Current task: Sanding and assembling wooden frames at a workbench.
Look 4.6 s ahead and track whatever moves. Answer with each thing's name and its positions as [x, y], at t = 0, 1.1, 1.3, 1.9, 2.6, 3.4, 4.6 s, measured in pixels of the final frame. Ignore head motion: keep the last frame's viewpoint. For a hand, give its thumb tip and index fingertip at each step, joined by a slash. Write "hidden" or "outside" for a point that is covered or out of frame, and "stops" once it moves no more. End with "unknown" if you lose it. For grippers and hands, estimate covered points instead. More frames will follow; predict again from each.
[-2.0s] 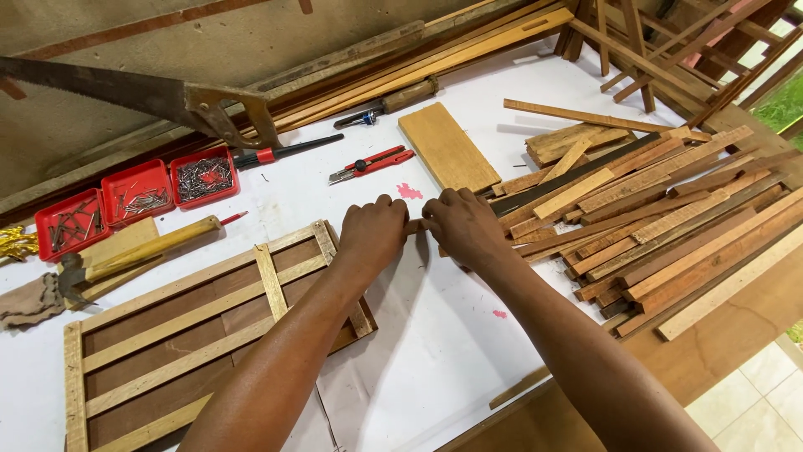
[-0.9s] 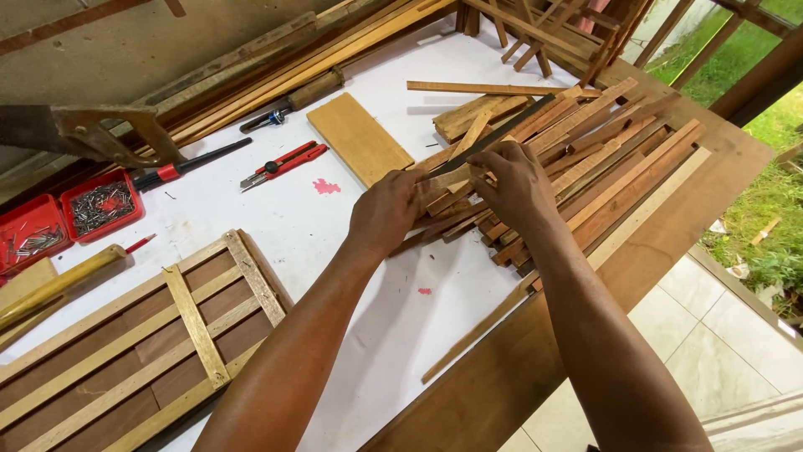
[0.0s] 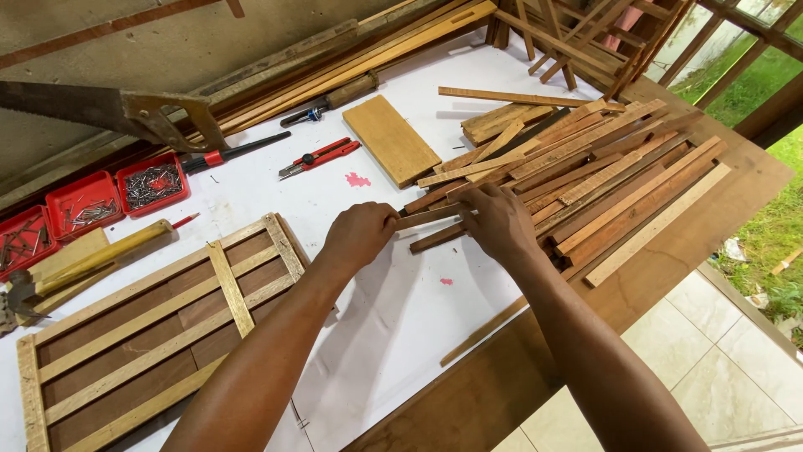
short light wooden strip: [459, 172] [434, 179] [370, 194] [25, 404] outside outside outside
left hand: [393, 224]/[390, 227] [396, 176]/[396, 173] [332, 194]/[335, 186] outside outside outside outside
right hand: [459, 216]/[458, 199] [453, 188]/[457, 169] [405, 204]/[403, 185] [90, 380]/[78, 366] outside outside outside

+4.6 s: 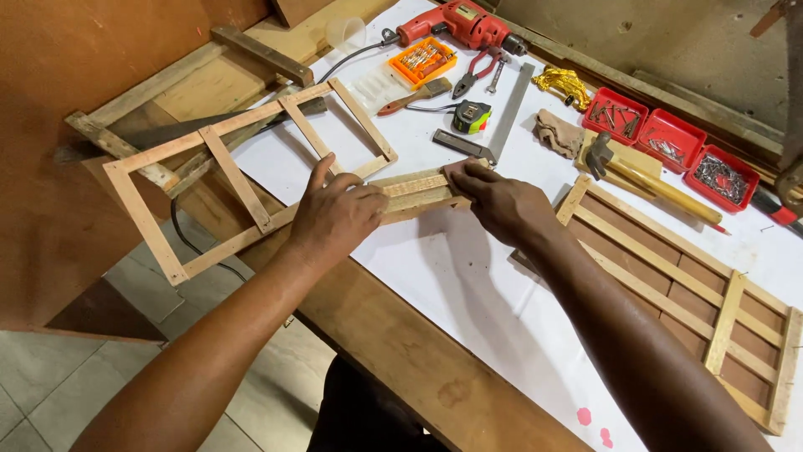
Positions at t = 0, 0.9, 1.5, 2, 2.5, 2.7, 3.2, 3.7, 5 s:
short light wooden strip: [415, 186] [441, 185] [439, 184] [444, 186] [442, 180] [432, 179] [438, 185] [426, 186] [433, 196]
thick wooden block: [422, 197] [422, 197] [449, 191] [435, 194] [451, 191] [447, 188] [433, 193] [441, 193] [434, 200]
folded reddish-brown sandpaper: [462, 175] [457, 188] [417, 186] [475, 188] [420, 182] [418, 185] [464, 186] [405, 191] [455, 193]
left hand: [377, 215]/[378, 201] [393, 219]/[388, 187] [380, 222]/[387, 190] [383, 225]/[385, 188] [383, 214]/[388, 193] [385, 214]/[388, 185] [382, 216]/[383, 196] [390, 217]/[387, 182] [403, 221]/[393, 188]
right hand: [470, 196]/[443, 173] [475, 207]/[443, 180] [422, 215]/[407, 181] [483, 210]/[465, 181] [427, 211]/[415, 182] [440, 209]/[414, 187] [458, 217]/[457, 185] [422, 218]/[401, 194] [466, 215]/[448, 190]

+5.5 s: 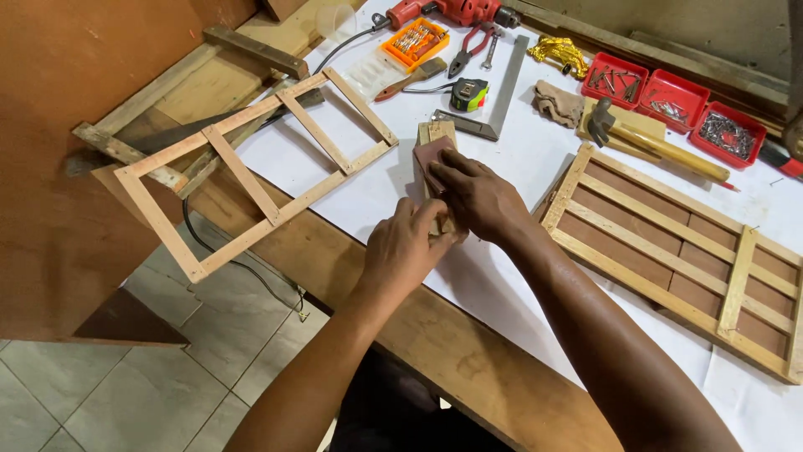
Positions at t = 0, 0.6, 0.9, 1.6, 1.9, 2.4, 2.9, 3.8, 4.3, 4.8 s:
folded reddish-brown sandpaper: [434, 161] [442, 157] [438, 137] [438, 147] [435, 133] [441, 181] [434, 142] [436, 134] [445, 192] [437, 133]
left hand: [450, 243]/[438, 210] [448, 214]/[432, 158] [443, 193]/[427, 140] [455, 214]/[426, 151] [446, 194]/[425, 137] [432, 218]/[431, 190] [425, 171]/[426, 154] [429, 163]/[429, 144] [437, 224]/[435, 202] [430, 161]/[428, 146]
right hand: [446, 199]/[435, 164] [444, 199]/[435, 167] [443, 179]/[429, 153] [444, 190]/[432, 157] [440, 176]/[429, 148] [457, 218]/[442, 195] [448, 175]/[434, 159] [448, 166]/[436, 146] [466, 224]/[450, 200] [449, 166]/[439, 145]

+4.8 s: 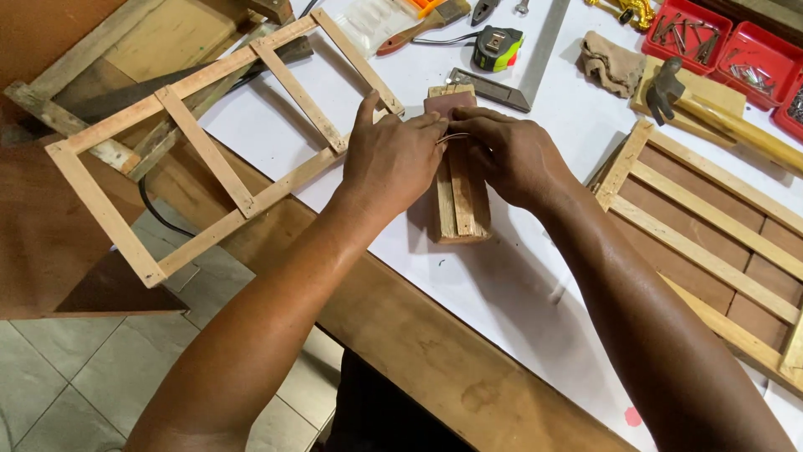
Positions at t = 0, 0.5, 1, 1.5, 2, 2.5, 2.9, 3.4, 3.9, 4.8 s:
folded reddish-brown sandpaper: [450, 110] [459, 201] [451, 108] [460, 203] [449, 107] [458, 195] [454, 130] [457, 168] [454, 136] [457, 163]
left hand: [440, 147]/[439, 126] [443, 240]/[443, 209] [440, 144]/[441, 119] [443, 241]/[446, 208] [439, 140]/[441, 119] [444, 233]/[445, 203] [440, 167]/[440, 147] [447, 208]/[446, 180] [444, 169]/[442, 151] [444, 202]/[441, 182]
right hand: [463, 154]/[452, 126] [486, 244]/[464, 211] [466, 153]/[453, 124] [485, 245]/[466, 213] [465, 147]/[455, 121] [482, 235]/[464, 203] [468, 172]/[455, 148] [473, 211]/[460, 183] [471, 176]/[458, 151] [475, 203]/[461, 180]

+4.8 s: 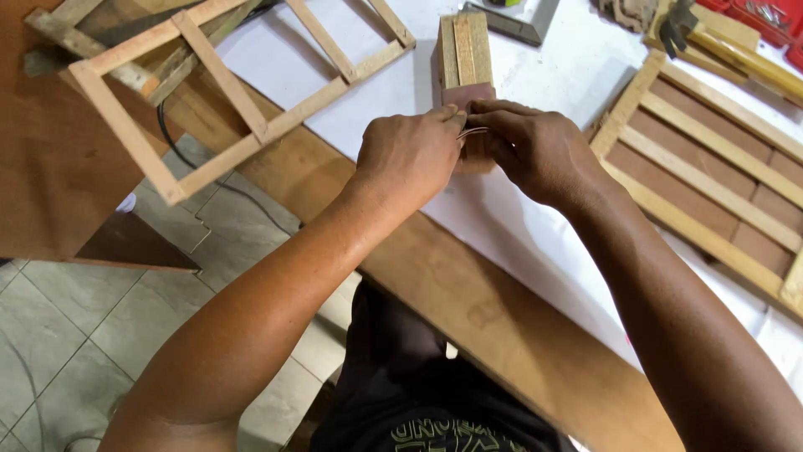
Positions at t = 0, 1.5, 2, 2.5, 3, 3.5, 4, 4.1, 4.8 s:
folded reddish-brown sandpaper: [469, 100] [465, 60] [469, 105] [463, 53] [465, 98] [461, 57] [465, 106] [466, 77] [468, 123]
left hand: [456, 141]/[453, 122] [454, 91]/[451, 77] [457, 143]/[454, 122] [451, 83]/[452, 68] [454, 140]/[452, 118] [452, 85]/[448, 83] [454, 145]/[453, 130] [457, 112]/[451, 106] [457, 167]/[451, 142]
right hand: [486, 142]/[473, 118] [477, 98]/[469, 79] [487, 141]/[474, 115] [472, 86]/[466, 63] [481, 136]/[472, 114] [474, 92]/[465, 64] [487, 144]/[476, 127] [479, 114]/[471, 94] [492, 163]/[474, 140]

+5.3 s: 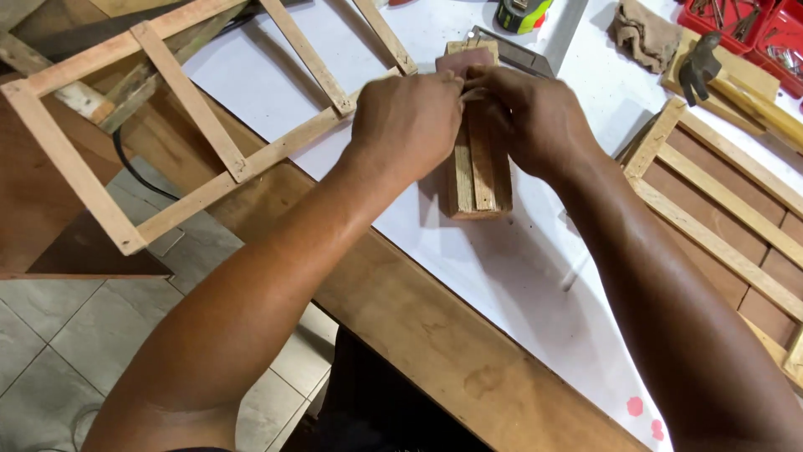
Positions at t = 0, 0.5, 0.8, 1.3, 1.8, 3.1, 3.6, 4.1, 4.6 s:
short light wooden strip: [481, 151] [481, 151] [481, 151] [481, 151] [481, 151] [488, 155] [491, 147] [498, 163] [504, 188]
folded reddish-brown sandpaper: [464, 67] [473, 171] [471, 134] [465, 93] [482, 221] [510, 276] [510, 276] [510, 276] [523, 265]
left hand: [457, 100]/[450, 97] [457, 214]/[458, 184] [459, 175]/[454, 155] [455, 130]/[448, 123] [464, 256]/[460, 223] [482, 208]/[476, 150] [471, 200]/[464, 136] [472, 212]/[468, 137] [503, 249]/[517, 189]
right hand: [476, 107]/[469, 79] [497, 220]/[476, 191] [486, 181]/[476, 149] [478, 138]/[469, 103] [513, 271]/[490, 243] [489, 195]/[489, 177] [484, 193]/[475, 167] [498, 213]/[495, 187] [515, 256]/[531, 210]

